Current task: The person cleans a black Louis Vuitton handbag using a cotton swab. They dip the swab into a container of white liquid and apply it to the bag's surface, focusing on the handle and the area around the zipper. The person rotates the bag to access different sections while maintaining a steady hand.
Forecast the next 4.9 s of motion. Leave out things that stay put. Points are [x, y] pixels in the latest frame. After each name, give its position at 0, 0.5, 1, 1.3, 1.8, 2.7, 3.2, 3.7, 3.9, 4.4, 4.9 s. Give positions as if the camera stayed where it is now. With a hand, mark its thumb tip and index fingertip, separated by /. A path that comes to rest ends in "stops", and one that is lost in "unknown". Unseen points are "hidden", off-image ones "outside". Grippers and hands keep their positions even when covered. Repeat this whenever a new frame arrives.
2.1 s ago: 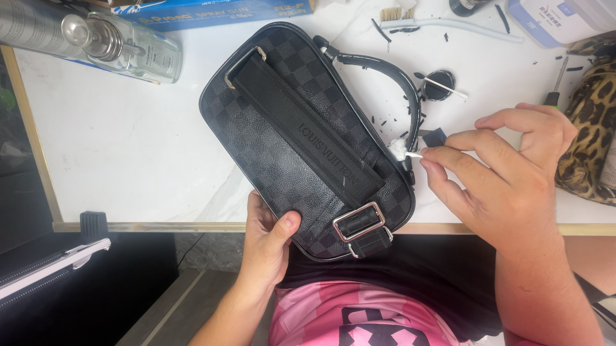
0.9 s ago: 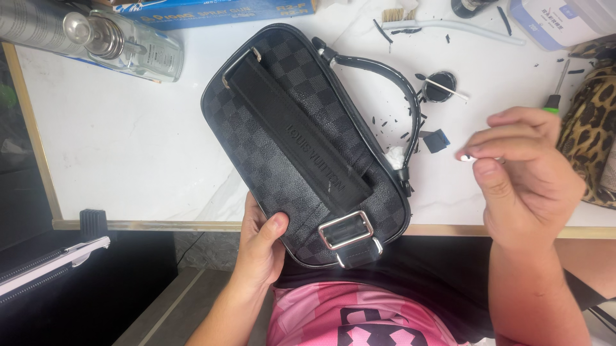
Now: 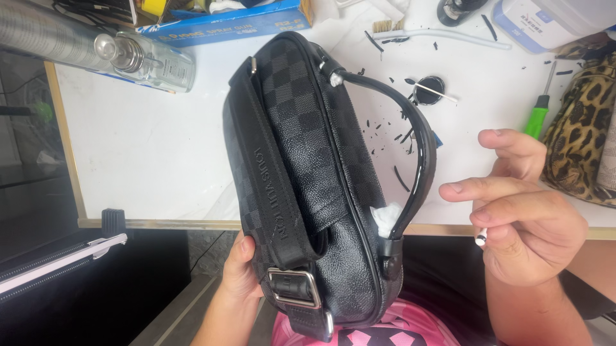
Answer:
black checkered Louis Vuitton handbag: [310, 183] [312, 186] [308, 180] [311, 190] [321, 188] [314, 169] [312, 176] [313, 170] [313, 170] [324, 164] [327, 162]
white cotton swab with black-stained tip: [482, 236] [499, 218] [506, 208] [491, 218] [474, 234] [418, 244] [399, 272] [407, 255] [410, 248] [443, 204] [439, 189]
left hand: [247, 239]/[284, 212] [250, 240]/[287, 211] [250, 231]/[277, 183] [238, 209]/[275, 199] [238, 184]/[277, 183] [226, 157]/[255, 161] [223, 159]/[259, 161] [224, 160]/[255, 161] [224, 158]/[254, 162] [238, 159]/[264, 164] [241, 170]/[279, 168]
right hand: [488, 226]/[480, 217] [504, 217]/[495, 199] [512, 205]/[499, 187] [502, 211]/[486, 197] [487, 229]/[474, 213] [426, 239]/[417, 218] [406, 268]/[400, 242] [414, 245]/[411, 228] [416, 236]/[412, 221] [451, 194]/[445, 187] [450, 185]/[446, 178]

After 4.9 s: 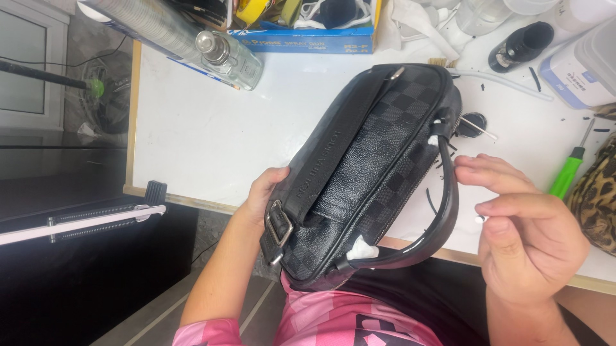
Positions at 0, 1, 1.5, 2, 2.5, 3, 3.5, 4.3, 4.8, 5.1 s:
black checkered Louis Vuitton handbag: [364, 177] [360, 196] [357, 204] stops
white cotton swab with black-stained tip: [482, 219] [469, 180] [474, 198] [475, 201] [474, 203] [474, 205] [474, 206] [477, 213] [477, 220] [476, 221]
left hand: [285, 168]/[317, 173] [282, 187]/[315, 188] [282, 190]/[317, 185] [282, 190]/[320, 186] [283, 192]/[317, 190] [284, 190]/[318, 191] [283, 191]/[320, 190] [283, 190]/[319, 191] stops
right hand: [495, 217]/[490, 211] [480, 185]/[474, 182] [463, 192]/[472, 182] [461, 189]/[472, 181] [460, 192]/[471, 185] [459, 193]/[470, 188] [459, 195]/[471, 189] [462, 200]/[473, 196] [463, 205]/[474, 199] [462, 208]/[473, 202]

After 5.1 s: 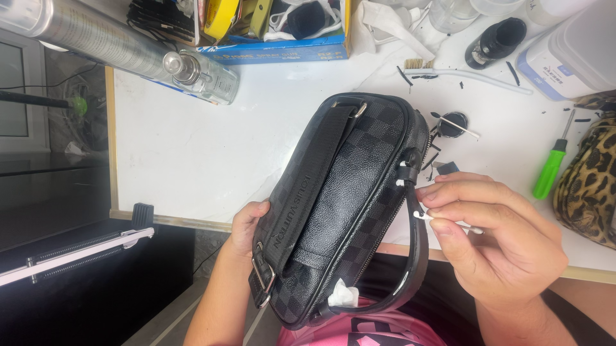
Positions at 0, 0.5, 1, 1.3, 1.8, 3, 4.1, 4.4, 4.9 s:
black checkered Louis Vuitton handbag: [341, 208] [340, 207] [340, 207] [340, 207] [339, 207] [339, 205] [345, 193] [348, 182] [337, 185]
white cotton swab with black-stained tip: [447, 222] [446, 227] [447, 230] [447, 231] [445, 234] [441, 244] [455, 219] [455, 220] [458, 208]
left hand: [267, 202]/[304, 203] [265, 203]/[302, 199] [265, 202]/[302, 201] [265, 202]/[302, 201] [264, 203]/[301, 202] [265, 202]/[299, 202] [272, 196]/[301, 204] [282, 196]/[298, 209] [294, 122]/[299, 102]
right hand: [432, 210]/[442, 202] [430, 214]/[439, 208] [431, 217]/[441, 210] [433, 219]/[441, 211] [431, 225]/[438, 212] [429, 235]/[438, 222] [467, 221]/[463, 214] [470, 217]/[462, 214] [472, 212]/[462, 206]

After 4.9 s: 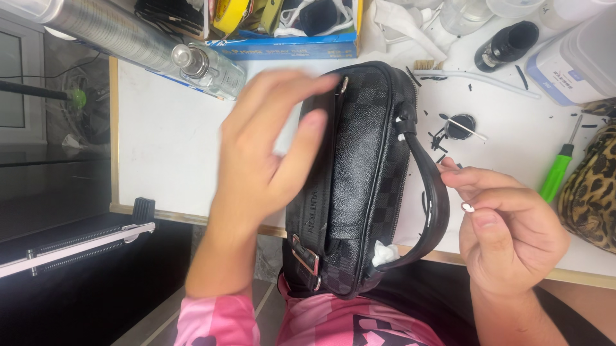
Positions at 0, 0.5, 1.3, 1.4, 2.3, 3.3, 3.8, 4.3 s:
white cotton swab with black-stained tip: [469, 208] [465, 200] [459, 190] [459, 191] [454, 205] [442, 213] [442, 217] [442, 221]
left hand: [312, 114]/[319, 93] [403, 88]/[407, 78] [395, 99]/[399, 80] [395, 99]/[399, 80] unknown
right hand: [484, 211]/[473, 206] [457, 192]/[457, 189] [437, 181]/[447, 172] [437, 182]/[446, 173] [439, 191]/[448, 184] [440, 200]/[448, 192] [438, 205]/[449, 197] [438, 209]/[450, 199]

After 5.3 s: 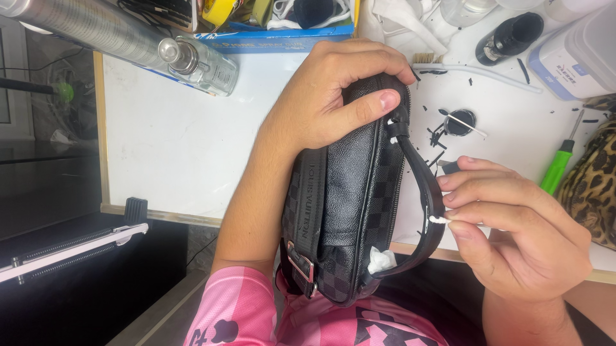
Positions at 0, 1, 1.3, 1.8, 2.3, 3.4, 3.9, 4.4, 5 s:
white cotton swab with black-stained tip: [452, 222] [456, 258] [456, 267] [494, 290] [479, 303] [483, 115] [479, 106] [480, 112] [480, 112]
right hand: [450, 206]/[459, 201] [468, 255]/[469, 234] [470, 263]/[467, 240] [494, 277]/[498, 258] [494, 293]/[492, 275] [499, 129]/[491, 124] [489, 120]/[493, 113] [508, 121]/[507, 114] [525, 136]/[527, 128]

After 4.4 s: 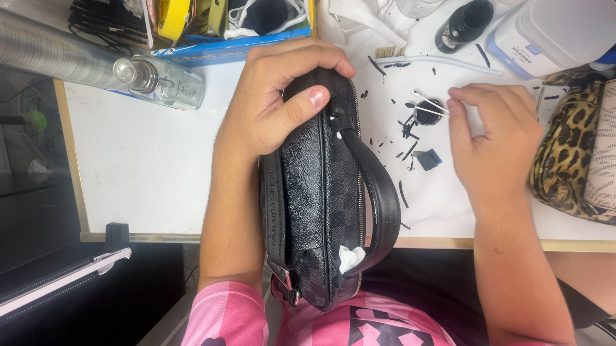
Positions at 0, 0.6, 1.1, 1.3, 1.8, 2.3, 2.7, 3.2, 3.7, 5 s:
black checkered Louis Vuitton handbag: [313, 185] [316, 184] [313, 184] [313, 185] [308, 186] [303, 188] stops
white cotton swab with black-stained tip: [431, 103] [431, 103] [424, 98] [422, 98] [421, 93] [494, 160] [455, 206] [443, 215] [437, 224] [436, 208]
right hand: [458, 108]/[456, 102] [479, 120]/[479, 112] [435, 107]/[443, 103] [430, 103]/[433, 95] [425, 96]/[423, 87] [499, 168]/[500, 158] [446, 214]/[450, 202] [425, 217]/[434, 207] [416, 224]/[429, 211] [420, 209]/[433, 202]

